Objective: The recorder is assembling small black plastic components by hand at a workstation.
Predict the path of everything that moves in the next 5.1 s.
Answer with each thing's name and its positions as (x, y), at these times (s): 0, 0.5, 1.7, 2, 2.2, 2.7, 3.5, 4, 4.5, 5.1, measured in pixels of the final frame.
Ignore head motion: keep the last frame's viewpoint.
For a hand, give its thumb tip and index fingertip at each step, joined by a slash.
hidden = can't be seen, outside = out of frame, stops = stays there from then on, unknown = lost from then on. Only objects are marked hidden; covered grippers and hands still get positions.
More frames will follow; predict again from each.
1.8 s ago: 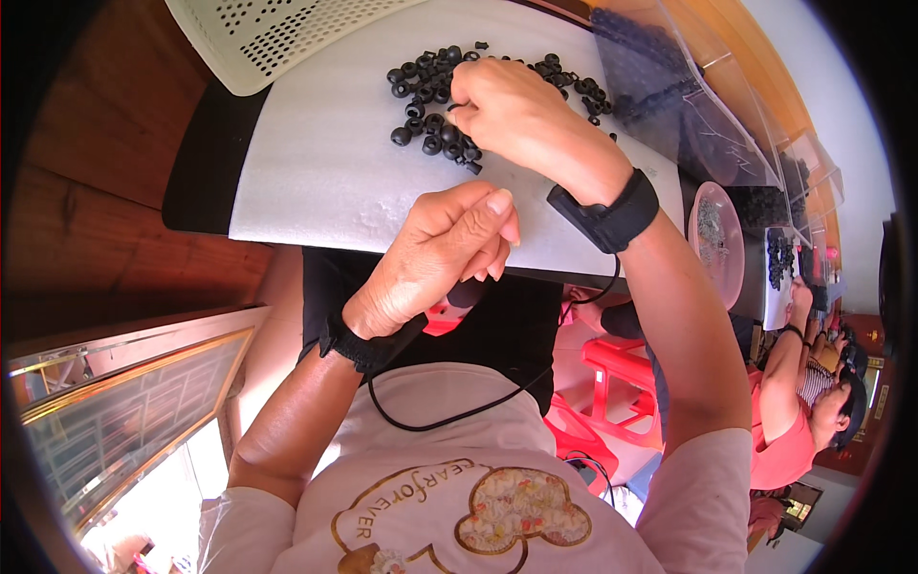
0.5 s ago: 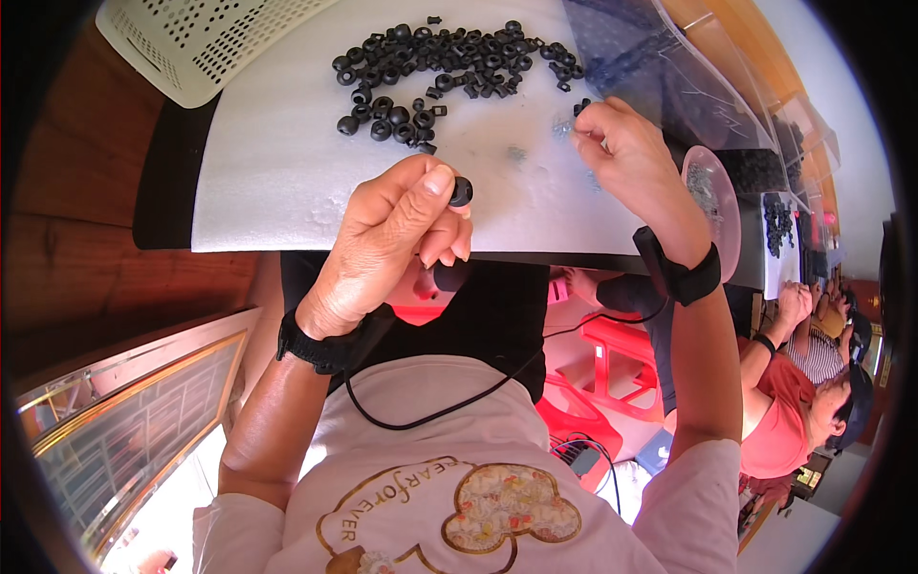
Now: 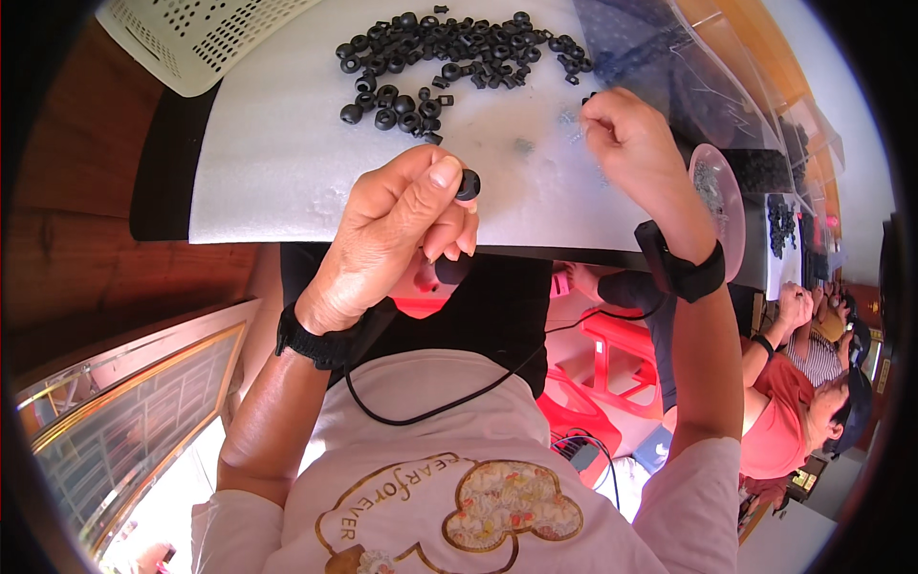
black round plastic shell: (466, 184) (466, 185) (467, 184) (465, 185) (465, 184) (458, 176) (451, 172) (447, 171) (452, 171) (464, 180)
tiny metal spring: hidden hidden hidden hidden hidden hidden (455, 159) (457, 165) (460, 170) (474, 183)
left hand: (448, 152)/(469, 201) (447, 154)/(464, 207) (445, 152)/(469, 196) (443, 156)/(473, 192) (444, 153)/(471, 195) (435, 148)/(465, 192) (424, 143)/(462, 190) (419, 142)/(456, 195) (425, 141)/(459, 194) (436, 152)/(465, 202)
right hand: (593, 123)/(594, 121) (598, 126)/(599, 122) (590, 140)/(587, 133) (595, 149)/(594, 142) (583, 178)/(582, 166) (566, 183)/(566, 176) (468, 162)/(470, 163) (480, 206)/(460, 163) (509, 210)/(490, 146) (478, 197)/(460, 168)

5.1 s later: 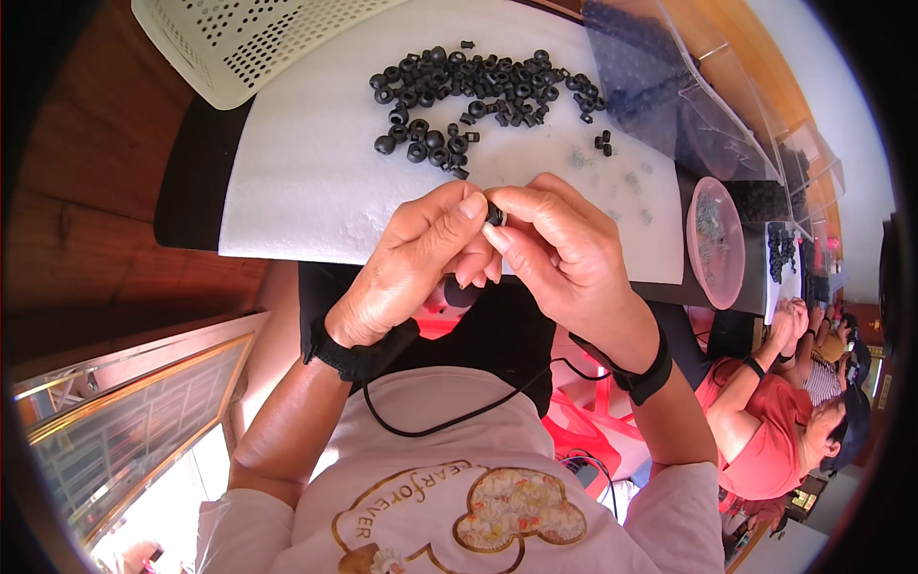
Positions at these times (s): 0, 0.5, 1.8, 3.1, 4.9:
black round plastic shell: (493, 214) (488, 217) (492, 231) (504, 261) hidden
small black plastic plunger: hidden hidden (529, 233) (514, 275) hidden
left hand: (471, 187)/(492, 233) (472, 189)/(494, 228) (481, 205)/(497, 235) (497, 229)/(506, 273) (499, 220)/(481, 267)
right hand: (505, 229)/(491, 203) (492, 121)/(481, 117) (542, 249)/(539, 235) (512, 286)/(527, 257) (732, 108)/(722, 90)

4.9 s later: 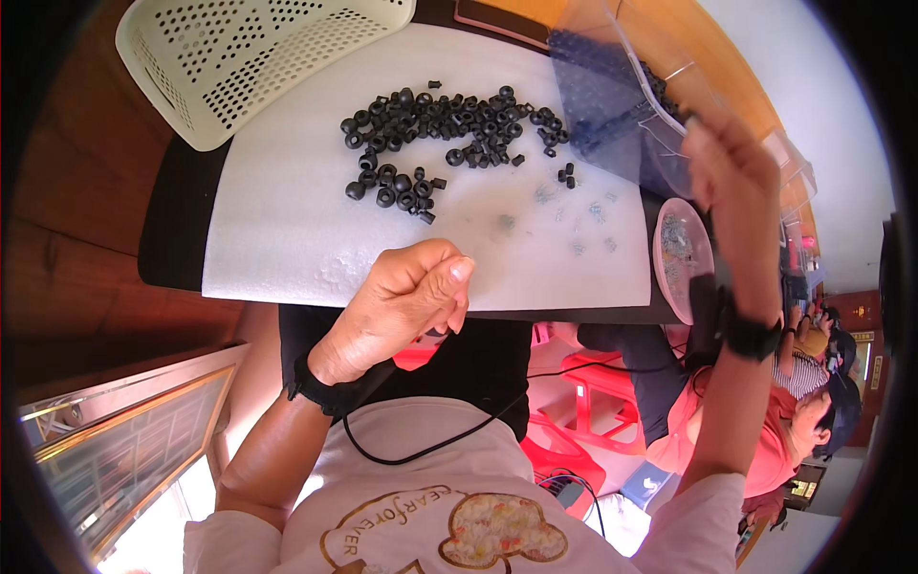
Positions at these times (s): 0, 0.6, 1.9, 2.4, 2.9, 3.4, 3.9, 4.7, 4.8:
black round plastic shell: hidden hidden (455, 164) (436, 238) (447, 249) (448, 250) (449, 257) (443, 259) (442, 259)
left hand: (466, 260)/(451, 304) (465, 251)/(460, 295) (432, 229)/(456, 270) (408, 223)/(450, 251) (426, 235)/(450, 268) (429, 232)/(450, 271) (431, 236)/(458, 274) (422, 234)/(446, 273) (422, 233)/(447, 272)
right hand: (695, 135)/(686, 116) (466, 189)/(466, 175) (464, 178)/(465, 168) (451, 254)/(443, 235) (575, 209)/(575, 198) (557, 224)/(566, 223) (465, 247)/(462, 247) (535, 224)/(525, 193) (545, 209)/(537, 191)

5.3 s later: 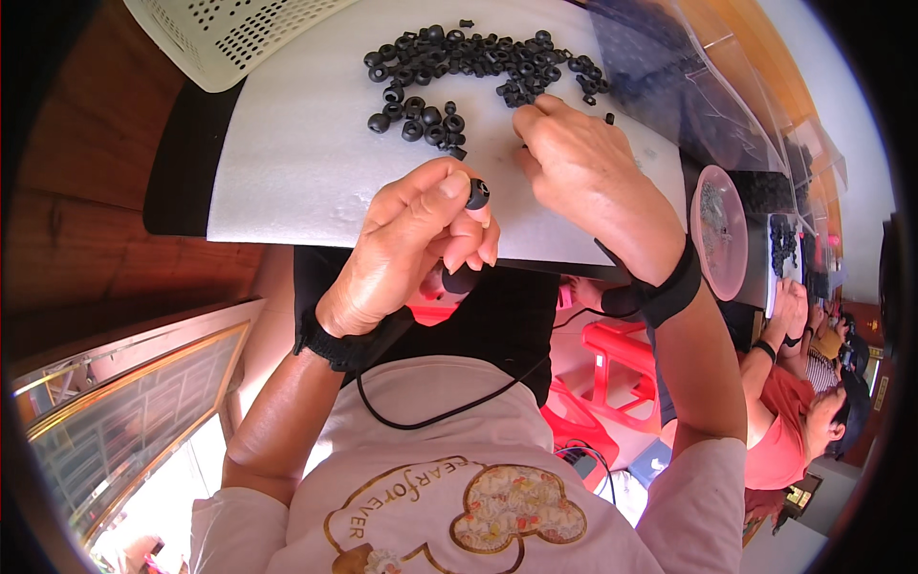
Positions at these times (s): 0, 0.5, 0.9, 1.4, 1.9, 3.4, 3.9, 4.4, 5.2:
black round plastic shell: (476, 194) (478, 195) (478, 197) (493, 208) (490, 222) (476, 227) (482, 223) (489, 214) (489, 215)
small black plastic plunger: hidden hidden hidden (532, 200) (522, 227) (495, 245) (498, 242) (505, 233) (504, 233)
tiny metal spring: (483, 192) (485, 194) (485, 195) (501, 205) (502, 221) hidden hidden hidden hidden
left hand: (456, 161)/(479, 212) (456, 163)/(479, 215) (460, 163)/(479, 215) (477, 182)/(496, 217) (476, 193)/(492, 237) (459, 195)/(485, 238) (465, 190)/(489, 235) (475, 179)/(494, 229) (473, 179)/(494, 228)
right hand: (546, 152)/(541, 143) (544, 93)/(550, 83) (554, 146)/(570, 144) (542, 214)/(533, 189) (529, 241)/(528, 221) (500, 255)/(506, 233) (508, 251)/(510, 230) (514, 243)/(514, 224) (509, 242)/(514, 230)

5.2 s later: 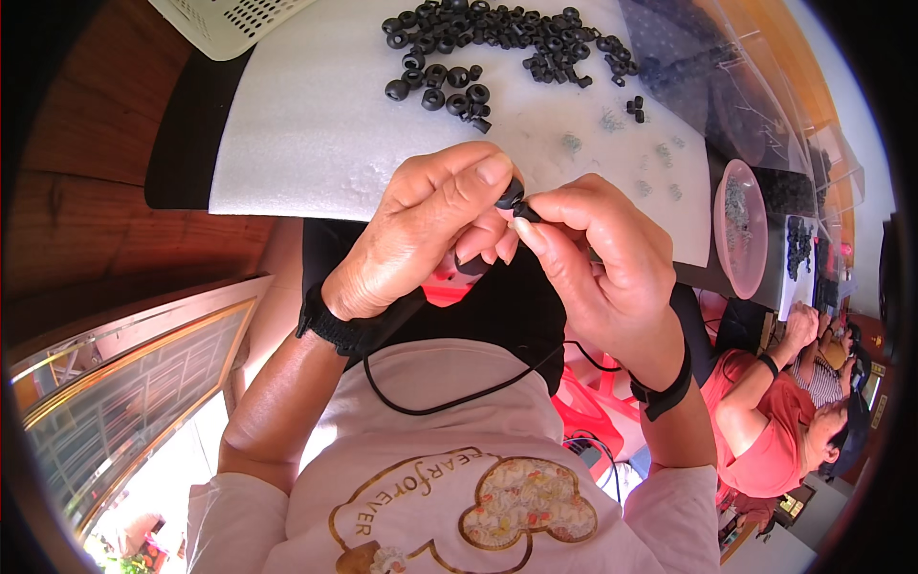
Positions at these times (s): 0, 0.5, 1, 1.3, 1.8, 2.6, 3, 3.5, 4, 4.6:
black round plastic shell: (509, 192) (506, 190) (508, 186) (504, 183) (504, 178) (506, 180) (502, 177) (506, 171) (508, 172) (514, 177)
small black plastic plunger: (526, 212) (527, 202) (530, 198) (523, 196) (523, 188) (525, 189) (523, 185) (537, 177) (536, 186) (531, 191)
left hand: (493, 152)/(514, 207) (491, 148)/(515, 203) (495, 145)/(502, 206) (489, 140)/(503, 201) (488, 134)/(502, 203) (487, 132)/(502, 199) (483, 135)/(500, 203) (486, 129)/(509, 196) (485, 127)/(507, 201) (502, 132)/(513, 204)
right hand: (530, 222)/(536, 209) (538, 213)/(537, 206) (537, 212)/(539, 201) (525, 210)/(529, 199) (526, 202)/(527, 196) (529, 199)/(528, 192) (540, 197)/(534, 191) (552, 193)/(549, 180) (554, 198)/(555, 183) (544, 200)/(554, 187)

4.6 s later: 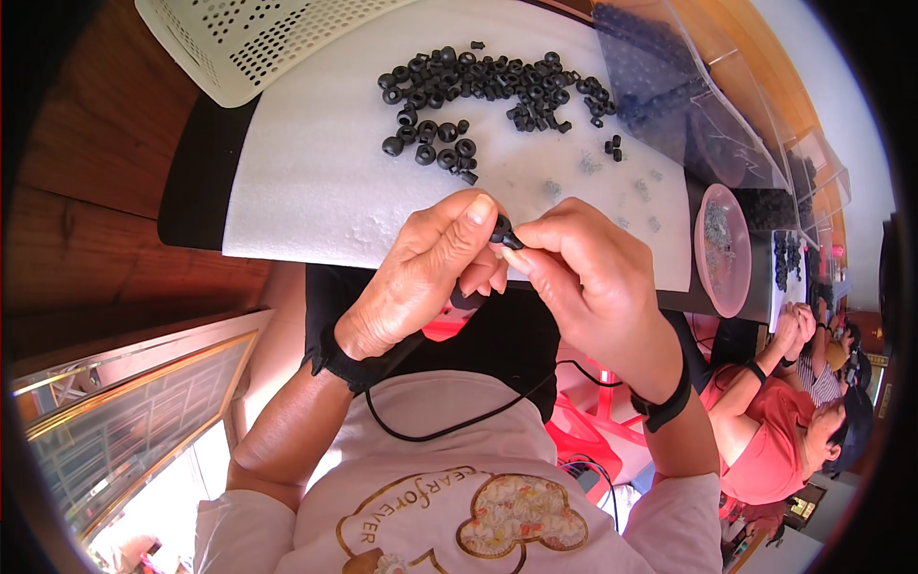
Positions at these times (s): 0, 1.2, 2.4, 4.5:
black round plastic shell: (499, 228) (497, 221) (493, 209) (498, 215)
small black plastic plunger: (514, 241) (511, 235) (498, 229) hidden
left hand: (487, 191)/(500, 250) (481, 183)/(494, 243) (473, 180)/(499, 219) (485, 175)/(484, 246)
right hand: (525, 248)/(533, 237) (519, 247)/(535, 234) (504, 249)/(507, 229) (498, 221)/(498, 220)

